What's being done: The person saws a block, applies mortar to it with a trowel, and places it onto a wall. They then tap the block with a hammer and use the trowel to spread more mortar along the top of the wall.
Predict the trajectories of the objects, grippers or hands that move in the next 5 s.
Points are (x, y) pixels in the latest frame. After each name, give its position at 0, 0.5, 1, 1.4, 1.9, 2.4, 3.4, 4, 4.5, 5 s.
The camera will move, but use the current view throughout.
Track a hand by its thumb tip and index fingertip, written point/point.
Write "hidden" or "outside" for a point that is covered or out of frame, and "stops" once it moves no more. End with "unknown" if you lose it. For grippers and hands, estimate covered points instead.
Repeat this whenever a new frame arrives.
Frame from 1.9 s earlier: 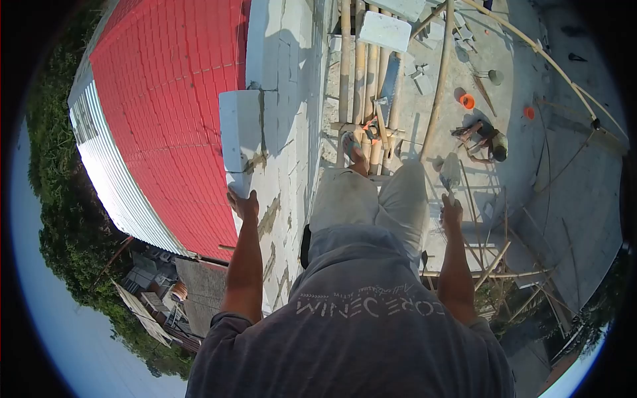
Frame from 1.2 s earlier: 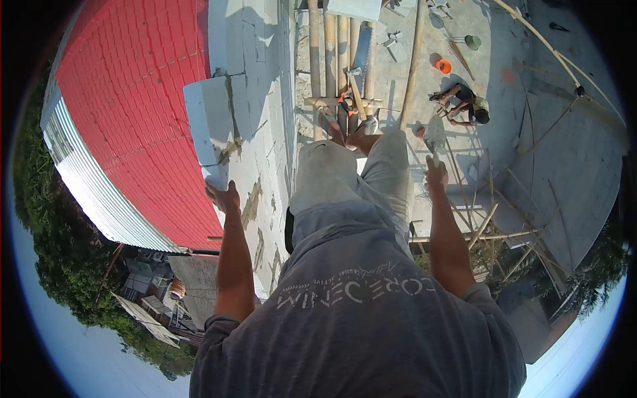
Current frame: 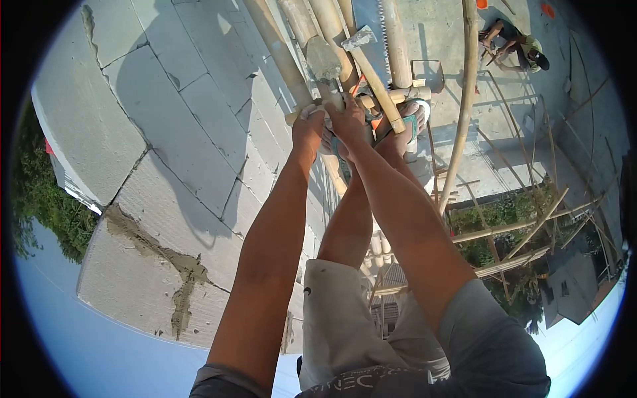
metal trowel: (323, 65) (329, 65) (337, 100) stops
hand saw with orange handle: (370, 35) (370, 35) (370, 35) (357, 25) (359, 28) (408, 79) (462, 58) (445, 6) (425, 24) (454, 6)
hammer with wooden handle: (372, 78) (364, 62) (337, 51) (355, 63) stops
left hand: (323, 106)/(318, 103) (326, 84)/(324, 83) outside outside outside outside outside outside outside/(301, 1) outside
right hand: (327, 101)/(347, 91) (369, 89)/(382, 72) (322, 82)/(337, 67) (359, 115)/(364, 102) (371, 122)/(374, 110) (434, 160)/(438, 158) (468, 175)/(478, 171) (486, 37)/(492, 39) (459, 60)/(462, 67) (500, 100)/(503, 101)

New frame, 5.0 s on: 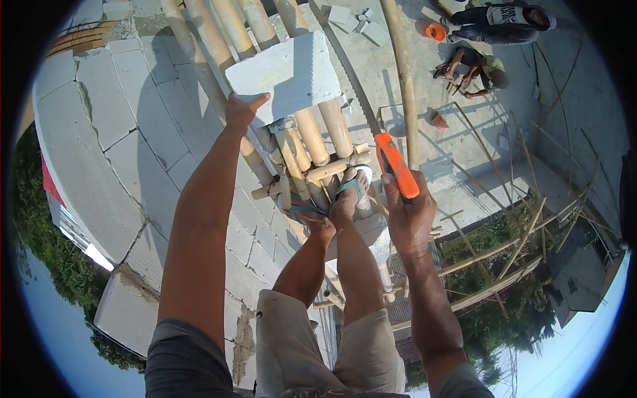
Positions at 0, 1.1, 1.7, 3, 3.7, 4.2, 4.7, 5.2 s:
hand saw with orange handle: (356, 90) (341, 66) (348, 93) (339, 66) (350, 102) (346, 96) stops
right hand: (386, 177)/(396, 173) (362, 124)/(377, 135) (367, 176)/(378, 184) (345, 106)/(362, 110) (365, 182)/(377, 183) (359, 164)/(372, 171) (363, 156)/(373, 160) (353, 147)/(366, 152)

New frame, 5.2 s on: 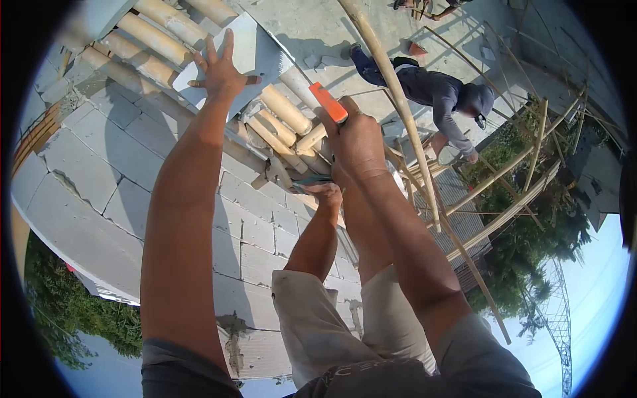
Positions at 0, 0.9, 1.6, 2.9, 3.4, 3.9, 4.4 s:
hand saw with orange handle: (289, 58) (305, 77) (293, 58) (290, 56) (304, 70) (297, 68) (311, 58)
right hand: (319, 108)/(336, 108) (343, 143)/(360, 136) (321, 107)/(335, 101) (325, 102)/(337, 104) (345, 135)/(353, 125) (334, 126)/(343, 124) (335, 108)/(340, 112)

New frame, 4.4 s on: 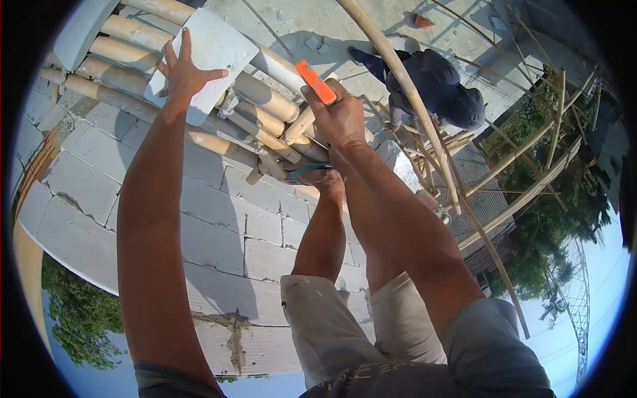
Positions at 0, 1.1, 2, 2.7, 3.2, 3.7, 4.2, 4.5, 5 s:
hand saw with orange handle: (276, 39) hidden (133, 66) stops
bucket of mortar: (432, 206) (432, 206) (432, 206) (432, 206) (432, 206) (468, 230) (469, 225) (459, 226) (462, 222)
left hand: (222, 67)/(186, 24) (312, 171)/(288, 154) (277, 225)/(267, 208) (281, 205)/(277, 197) (271, 213)/(260, 199) (248, 205)/(238, 194) (257, 186)/(244, 178) (252, 195)/(240, 185) (247, 196)/(244, 194)
right hand: (306, 90)/(316, 93) (164, 27)/(160, 17) (386, 200)/(387, 190) (392, 218)/(395, 213) (386, 230)/(388, 225) (431, 206)/(432, 210) (456, 222)/(449, 219) (434, 247)/(428, 235) (458, 229)/(455, 233)

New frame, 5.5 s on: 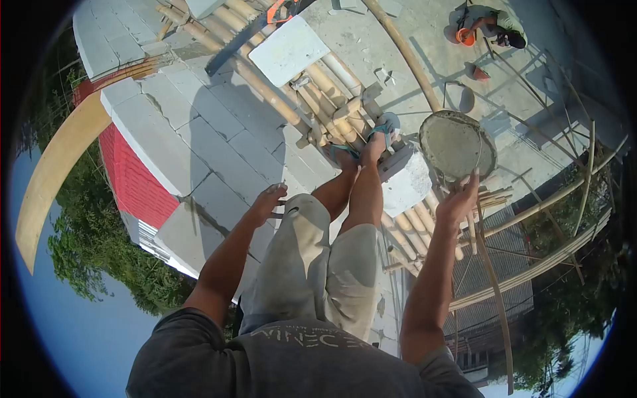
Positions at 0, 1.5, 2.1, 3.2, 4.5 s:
metal trowel: hidden (288, 126) (292, 113) (244, 54) (142, 190)
bucket of mortar: (457, 147) (268, 35) stops
left hand: (284, 186)/(285, 185) (175, 276)/(175, 276) (185, 277)/(190, 278) (188, 267)/(199, 265) (185, 263)/(190, 260)
right hand: (477, 171)/(468, 165) (298, 93)/(304, 83) (305, 127)/(315, 120) (272, 65)/(284, 64) (157, 197)/(162, 194)

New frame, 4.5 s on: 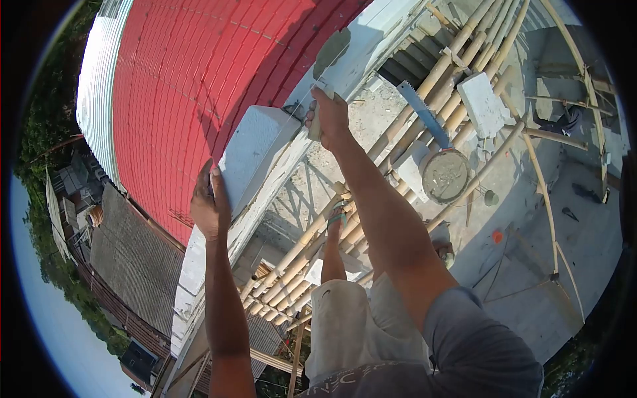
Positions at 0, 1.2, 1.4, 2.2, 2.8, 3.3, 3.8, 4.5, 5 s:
metal trowel: (329, 58) (314, 100) (346, 128) (331, 45) (454, 180) (444, 175) (423, 158) (322, 121) (353, 174)
left hand: (214, 167)/(209, 158) (217, 169)/(210, 161) (215, 168)/(208, 161) (217, 168)/(206, 159) (215, 167)/(213, 160) (198, 170)/(190, 172) (203, 172)/(196, 172) (210, 168)/(202, 165) (209, 170)/(200, 167)
right hand: (313, 85)/(316, 92) (330, 131)/(342, 124) (359, 161)/(370, 156) (368, 47)/(366, 43) (447, 198)/(451, 200) (443, 182)/(438, 190) (411, 190)/(411, 191) (319, 162)/(329, 152) (364, 204)/(372, 193)

